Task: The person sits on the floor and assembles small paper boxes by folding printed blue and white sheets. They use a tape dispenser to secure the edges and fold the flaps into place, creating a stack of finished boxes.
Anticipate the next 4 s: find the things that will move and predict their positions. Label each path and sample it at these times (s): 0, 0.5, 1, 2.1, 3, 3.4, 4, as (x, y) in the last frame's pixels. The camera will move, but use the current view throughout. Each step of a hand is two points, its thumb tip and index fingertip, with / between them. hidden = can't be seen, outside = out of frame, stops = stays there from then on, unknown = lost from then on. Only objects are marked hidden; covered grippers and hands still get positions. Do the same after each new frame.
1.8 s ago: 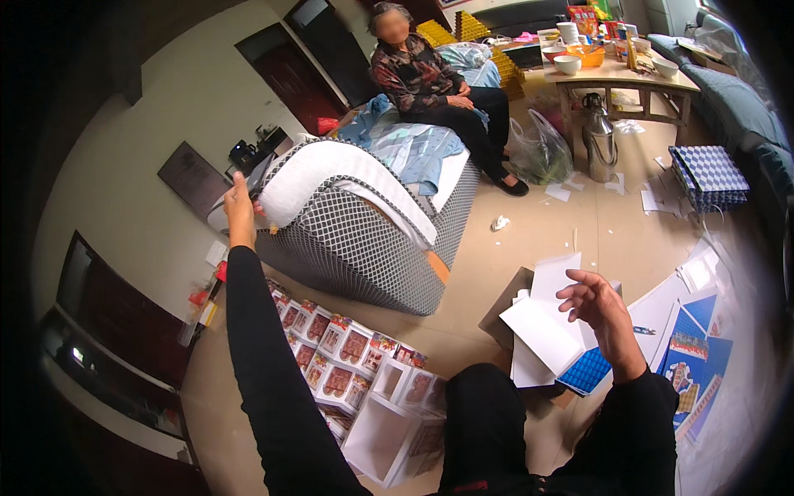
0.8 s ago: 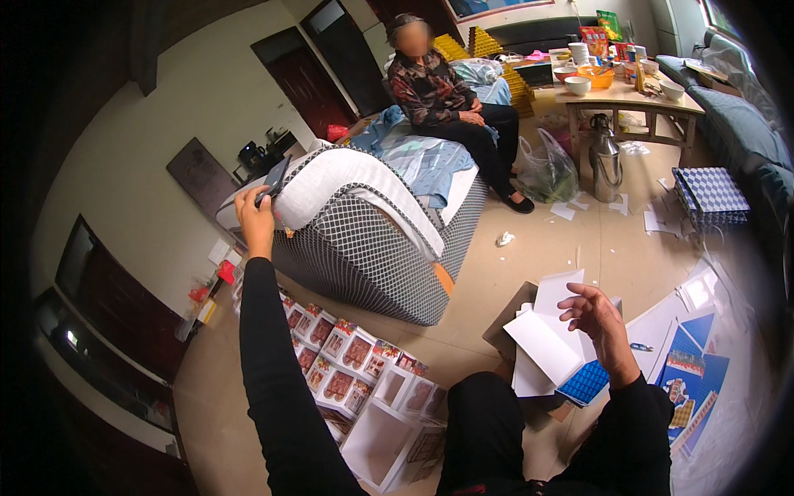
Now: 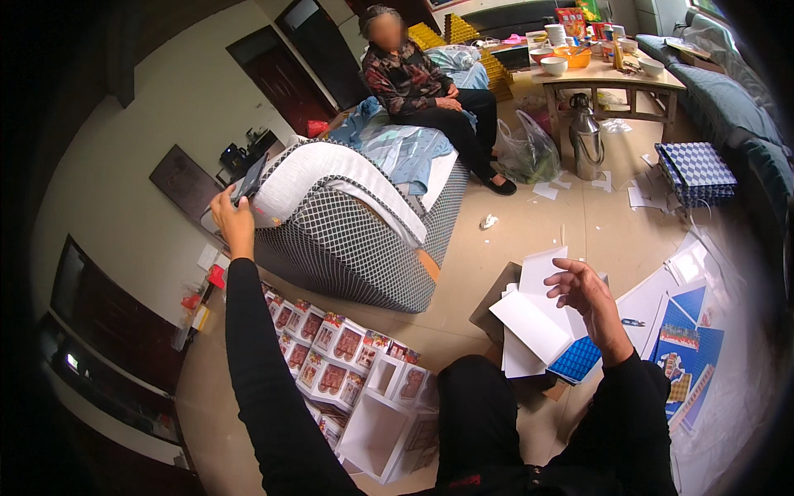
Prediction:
folded blue and white roof-tile sheet: (537, 315) (537, 315) (537, 315) (537, 315) (537, 315) (555, 301) (551, 291)
left hand: (242, 199)/(231, 185) (246, 201)/(239, 186) (246, 203)/(232, 186) (246, 195)/(234, 172) (545, 361)/(557, 334) (548, 357)/(548, 348) (519, 306)/(517, 304)
right hand: (590, 268)/(558, 264) (589, 269)/(559, 265) (588, 269)/(557, 263) (584, 274)/(556, 267) (610, 271)/(612, 262) (609, 303)/(614, 292) (666, 324)/(653, 299)

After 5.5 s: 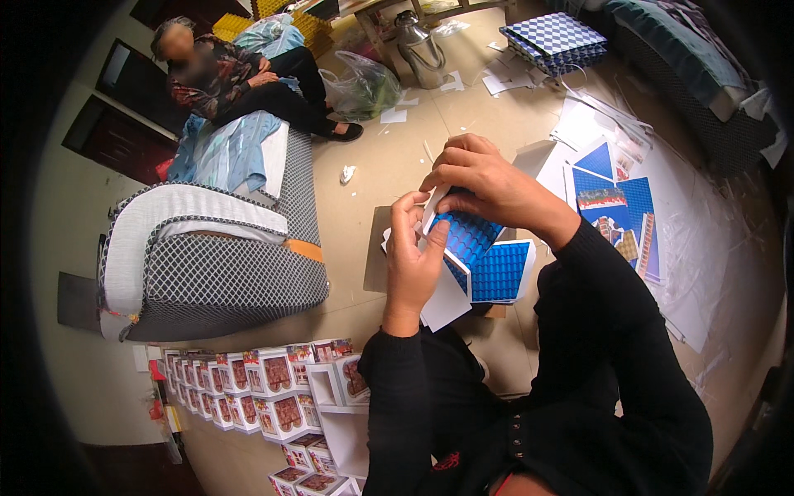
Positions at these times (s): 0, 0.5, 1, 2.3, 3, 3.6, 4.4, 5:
folded blue and white roof-tile sheet: (465, 229) (381, 185) (405, 152) (398, 160) (395, 174) (394, 170) (344, 180) (318, 221)
left hand: (441, 219)/(425, 196) (372, 216)/(347, 210) (413, 219)/(404, 216) (400, 220)/(390, 218) (390, 217)/(397, 223) (409, 223)/(404, 213) (381, 227)/(382, 220) (354, 240)/(354, 237)
right hand: (445, 209)/(433, 189) (441, 196)/(443, 188) (444, 192)/(443, 209) (453, 190)/(458, 199) (455, 211)/(460, 211) (458, 187)/(458, 195) (447, 174)/(441, 179) (535, 154)/(531, 140)

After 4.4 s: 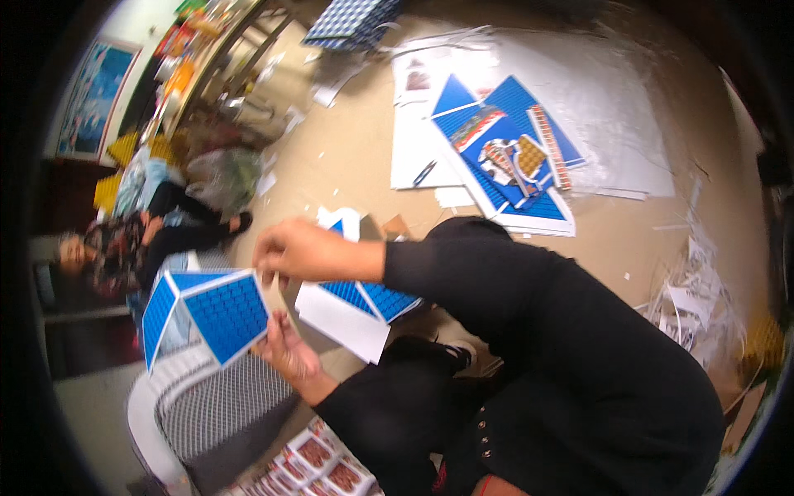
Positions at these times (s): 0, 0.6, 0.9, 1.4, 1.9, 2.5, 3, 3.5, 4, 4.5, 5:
folded blue and white roof-tile sheet: (213, 315) (233, 341) (237, 328) (267, 312) (292, 309) (297, 306) (300, 310) (301, 309) (251, 364) (282, 293) (247, 387)
stack of blue and white roof-tile sheets: (354, 300) (354, 300) (354, 300) (354, 300) (354, 300) (354, 300) (354, 300) (354, 300) (354, 300) (354, 300) (357, 278)
brown cardboard work board: hidden (371, 240) (371, 240) (371, 240) (371, 240) (371, 240) (371, 240) (371, 240) (371, 240) (371, 240) (323, 271)
left hand: (268, 321)/(266, 314) (263, 339)/(263, 335) (267, 329)/(266, 327) (294, 321)/(294, 318) (317, 317)/(314, 316) (321, 317)/(321, 316) (324, 319)/(324, 319) (327, 318)/(325, 318) (278, 362)/(277, 359) (328, 302)/(325, 298) (260, 377)/(260, 373)
right hand: (260, 266)/(263, 270) (323, 181)/(323, 163) (377, 240)/(370, 220) (513, 180)/(501, 169) (549, 234)/(549, 232) (539, 229)/(540, 231) (544, 229)/(541, 232) (553, 227)/(549, 232) (505, 152)/(497, 145) (420, 249)/(412, 201) (418, 272)/(416, 275)

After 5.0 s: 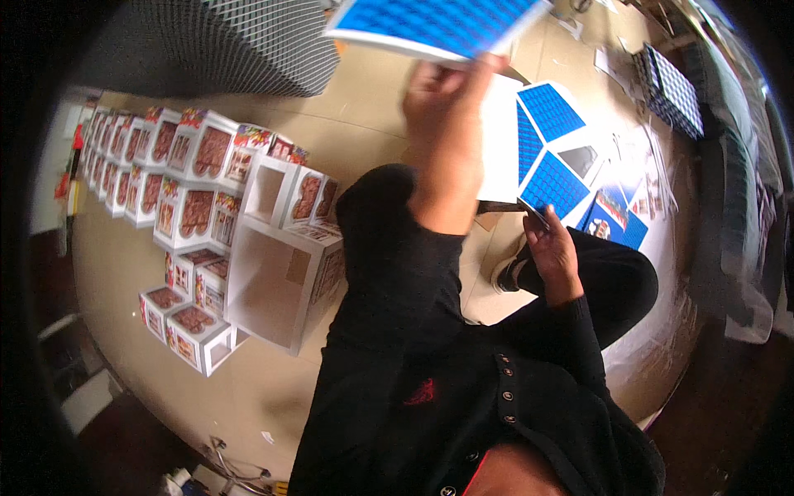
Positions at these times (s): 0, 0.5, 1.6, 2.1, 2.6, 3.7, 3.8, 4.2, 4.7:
folded blue and white roof-tile sheet: (434, 22) (413, 16) (418, 39) (427, 43) (455, 45) (428, 69) (430, 71) (489, 84) (474, 74)
stack of blue and white roof-tile sheets: (536, 149) (512, 111) (470, 95) (489, 84) (509, 81) stops
brown cardboard work board: (524, 104) (466, 55) (492, 83) (484, 40) (524, 105) stops
blue tape dispenser: (526, 105) (526, 105) (526, 105) (526, 105) (526, 105) (526, 105) (526, 105) (534, 110) (554, 157)
left hand: (496, 61)/(484, 54) (447, 58)/(433, 51) (438, 81)/(422, 77) (438, 85)/(433, 84) (458, 106)/(465, 111) (472, 161)/(445, 181) (473, 162)/(446, 183) (513, 154)/(501, 154) (497, 159)/(494, 166)
right hand: (551, 211)/(541, 207) (540, 160)/(537, 161) (450, 151)/(458, 146) (453, 182)/(447, 157) (507, 129)/(511, 122) (547, 151)/(548, 134) (545, 152)/(549, 136) (520, 124)/(535, 122) (537, 177)/(554, 174)

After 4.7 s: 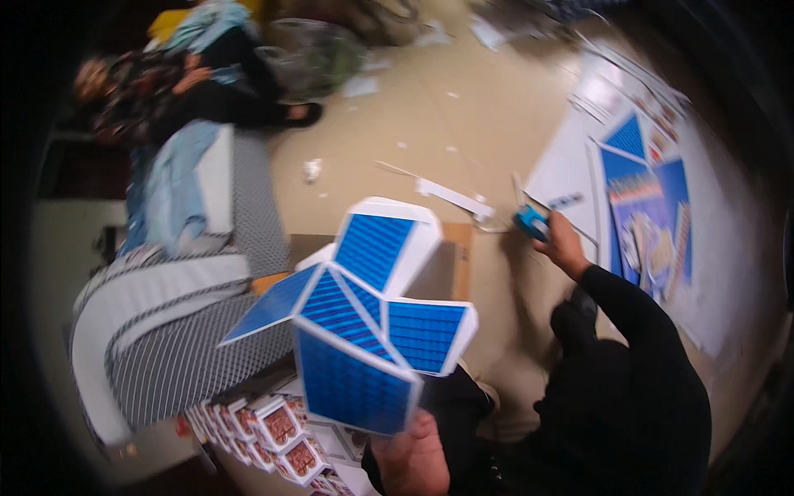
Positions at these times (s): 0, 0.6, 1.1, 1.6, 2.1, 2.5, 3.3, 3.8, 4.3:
blue tape dispenser: (532, 223) (542, 235) (540, 234) (522, 247) (522, 247) (519, 243) stops
left hand: (408, 424)/(416, 419) (389, 441)/(406, 436) (400, 442)/(412, 438) (402, 446)/(409, 420) (414, 437)/(421, 430) (413, 445)/(425, 440) (408, 452)/(394, 401) (413, 453)/(400, 404) (411, 449)/(392, 400)
right hand: (538, 244)/(551, 225) (550, 252)/(554, 242) (547, 255)/(556, 231) (530, 275)/(530, 264) (529, 237)/(522, 228) (526, 269)/(536, 247) (523, 256)/(526, 258) stops

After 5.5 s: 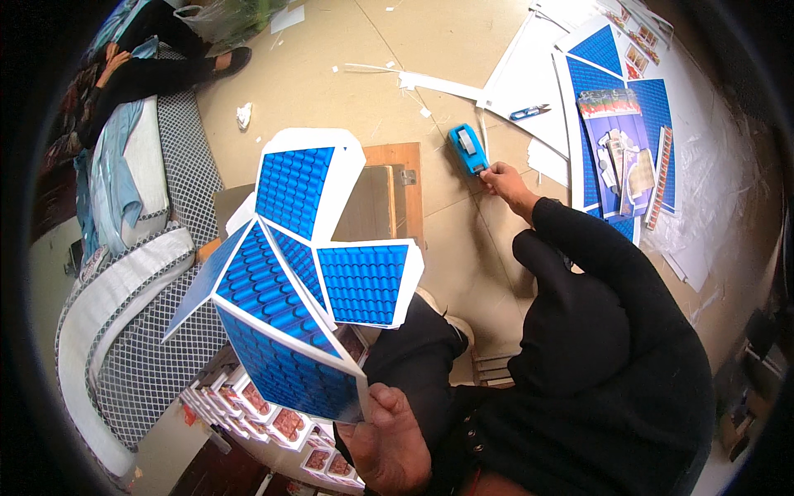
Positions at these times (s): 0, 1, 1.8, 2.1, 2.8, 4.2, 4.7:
folded blue and white roof-tile sheet: (273, 316) (266, 429) outside outside outside outside outside
left hand: (351, 428)/(358, 393) (351, 445)/(335, 420) outside/(384, 485) outside/(384, 478) (413, 493)/(386, 478) (426, 479)/(410, 470) (431, 478)/(404, 471)
right hand: (480, 172)/(483, 175) (395, 431)/(401, 413) outside/(414, 488) outside/(422, 489) outside/(428, 485) outside/(406, 441) outside/(414, 464)

